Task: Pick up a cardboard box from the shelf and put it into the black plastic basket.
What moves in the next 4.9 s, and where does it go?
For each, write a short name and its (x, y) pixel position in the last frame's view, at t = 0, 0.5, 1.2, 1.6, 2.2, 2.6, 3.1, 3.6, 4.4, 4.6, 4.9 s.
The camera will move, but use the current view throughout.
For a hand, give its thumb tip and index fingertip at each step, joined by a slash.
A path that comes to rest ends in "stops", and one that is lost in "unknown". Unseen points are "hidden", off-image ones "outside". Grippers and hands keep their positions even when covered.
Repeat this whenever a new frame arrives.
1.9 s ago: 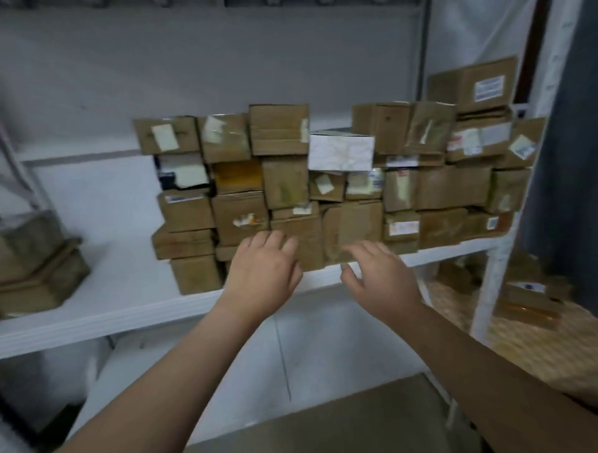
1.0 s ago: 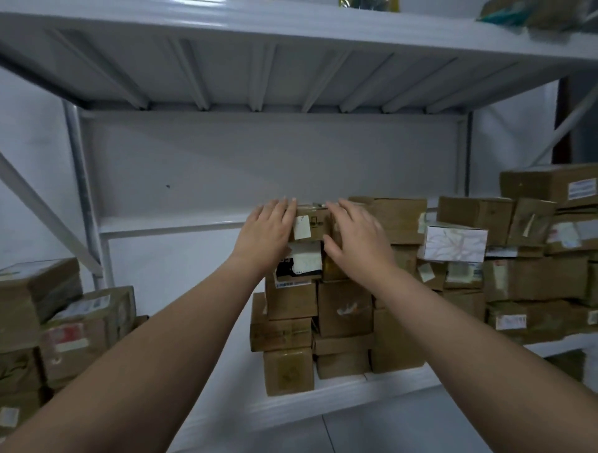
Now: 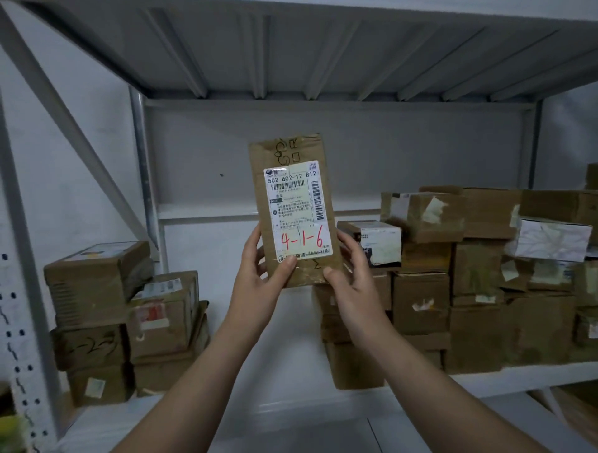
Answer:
cardboard box marked 4-1-6 in red: (296, 210) (277, 240) (190, 258) (169, 278) (162, 278) stops
small cardboard box with black printed sides: (372, 243) (372, 243) (372, 243) (372, 243) (372, 243) (372, 243) (369, 238) (372, 237) (270, 295) (254, 315) (236, 348)
left hand: (293, 258)/(266, 221) (265, 282)/(240, 249) (150, 301)/(154, 275) (128, 297)/(135, 275) (190, 285)/(193, 269) (319, 282)/(317, 255) (367, 255)/(365, 231) (368, 261)/(367, 264) (237, 330)/(238, 310) (241, 354)/(232, 320) (216, 377)/(213, 353)
right hand: (324, 268)/(333, 230) (285, 298)/(300, 259) (182, 304)/(198, 261) (162, 293)/(176, 265) (236, 278)/(239, 258) (359, 279)/(362, 255) (396, 261)/(406, 248) (402, 253)/(403, 246) (295, 332)/(296, 296) (273, 341)/(271, 314) (242, 365)/(249, 336)

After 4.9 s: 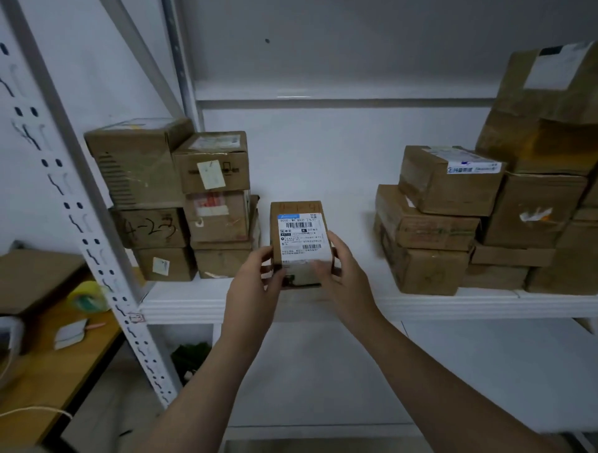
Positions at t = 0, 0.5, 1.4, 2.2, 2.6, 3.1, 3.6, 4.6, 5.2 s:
small cardboard box with black printed sides: (301, 243) (284, 248) (281, 248) (281, 248) (281, 248) (281, 248) (281, 248) (281, 248) hidden
cardboard box marked 2-1-5 in blue: (451, 180) (451, 180) (451, 180) (449, 171) (457, 150) (452, 156) (397, 191) outside outside
left hand: (284, 268)/(282, 245) (261, 278)/(260, 248) (370, 245)/(373, 220) (454, 189)/(447, 154) (454, 194)/(459, 169) (452, 189)/(430, 155) (381, 232)/(362, 197) outside outside
right hand: (312, 260)/(319, 232) (293, 263)/(294, 240) (433, 234)/(433, 218) (500, 176)/(512, 152) (505, 172)/(515, 157) (486, 200)/(517, 162) (427, 239)/(459, 204) outside unknown

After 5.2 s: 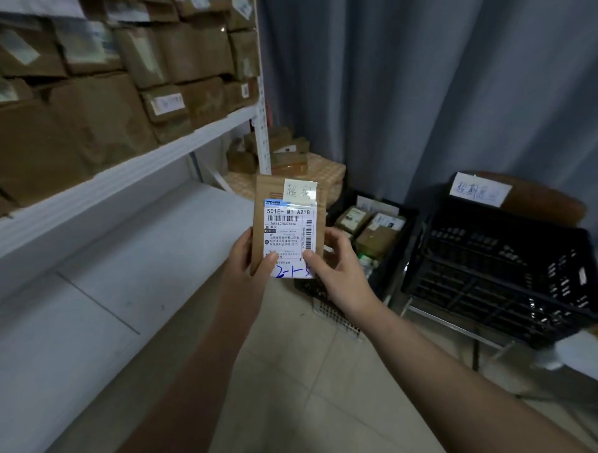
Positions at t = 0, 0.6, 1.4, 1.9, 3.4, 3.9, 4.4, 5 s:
cardboard box marked 2-1-5 in blue: (290, 227) (329, 166) (329, 233) (325, 241) (350, 200) (353, 194) (353, 194) (367, 175)
left hand: (275, 253)/(267, 226) (320, 184)/(315, 175) (318, 232)/(316, 230) (316, 241)/(314, 232) (347, 217)/(339, 204) (342, 207)/(345, 204) (341, 211)/(345, 205) (346, 189)/(346, 180)
right hand: (305, 251)/(315, 230) (334, 184)/(348, 177) (338, 240)/(342, 239) (335, 249)/(338, 249) (357, 215)/(362, 220) (352, 213)/(358, 205) (352, 212)/(357, 205) (366, 192)/(368, 191)

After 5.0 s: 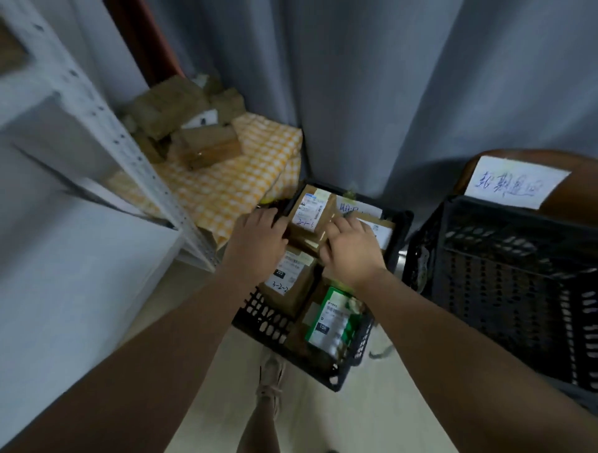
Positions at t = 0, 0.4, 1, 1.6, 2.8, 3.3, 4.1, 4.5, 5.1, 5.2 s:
left hand: (283, 236)/(282, 215) (78, 325)/(59, 280) unknown
right hand: (322, 241)/(326, 229) (166, 274)/(176, 240) unknown

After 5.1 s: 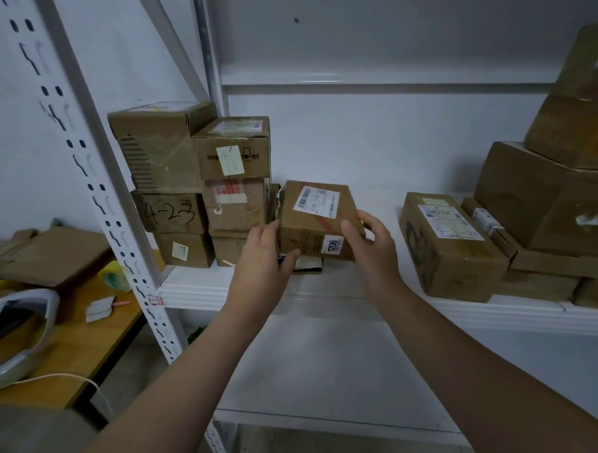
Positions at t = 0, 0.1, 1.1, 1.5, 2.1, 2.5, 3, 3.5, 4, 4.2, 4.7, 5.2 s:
flat cardboard box with 1206 sticker: (318, 219) (312, 216) (308, 211) (308, 211) (308, 211) (308, 211) (308, 211) (308, 211) hidden hidden hidden hidden
long taped cardboard box: (450, 245) (450, 245) (450, 245) (464, 246) (445, 276) (407, 296) (400, 327) (544, 439) hidden hidden hidden outside
left hand: (297, 248)/(282, 218) (294, 249)/(285, 213) (398, 272)/(396, 243) (459, 271)/(456, 235) (434, 272)/(413, 274) (407, 323)/(378, 295) (388, 377)/(369, 330) outside/(463, 425) unknown
right hand: (345, 221)/(355, 207) (340, 213)/(347, 202) (454, 270)/(447, 269) (515, 285)/(509, 271) (480, 276)/(473, 289) (439, 318)/(437, 301) (422, 382)/(437, 350) outside unknown

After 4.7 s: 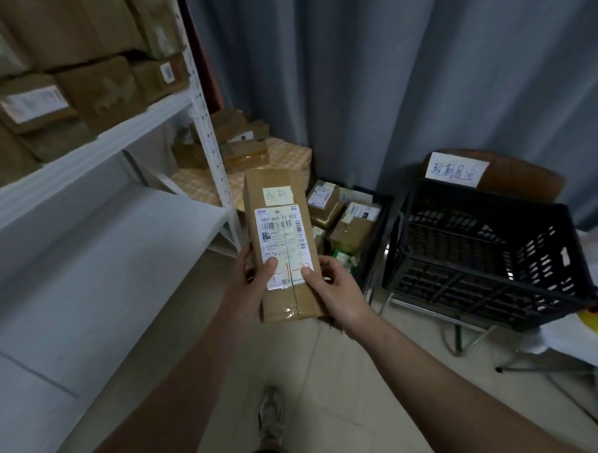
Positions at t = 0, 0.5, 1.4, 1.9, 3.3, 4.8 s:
long taped cardboard box: (283, 244) (306, 217) (301, 261) (308, 273) (300, 272) (306, 233)
left hand: (281, 259)/(268, 236) (299, 225)/(286, 220) (286, 250)/(285, 237) (290, 250)/(291, 241) (285, 261)/(285, 242) (150, 169)/(131, 157)
right hand: (302, 266)/(308, 257) (289, 241)/(321, 212) (318, 283)/(314, 245) (323, 268)/(322, 259) (313, 267)/(321, 259) (190, 152)/(184, 147)

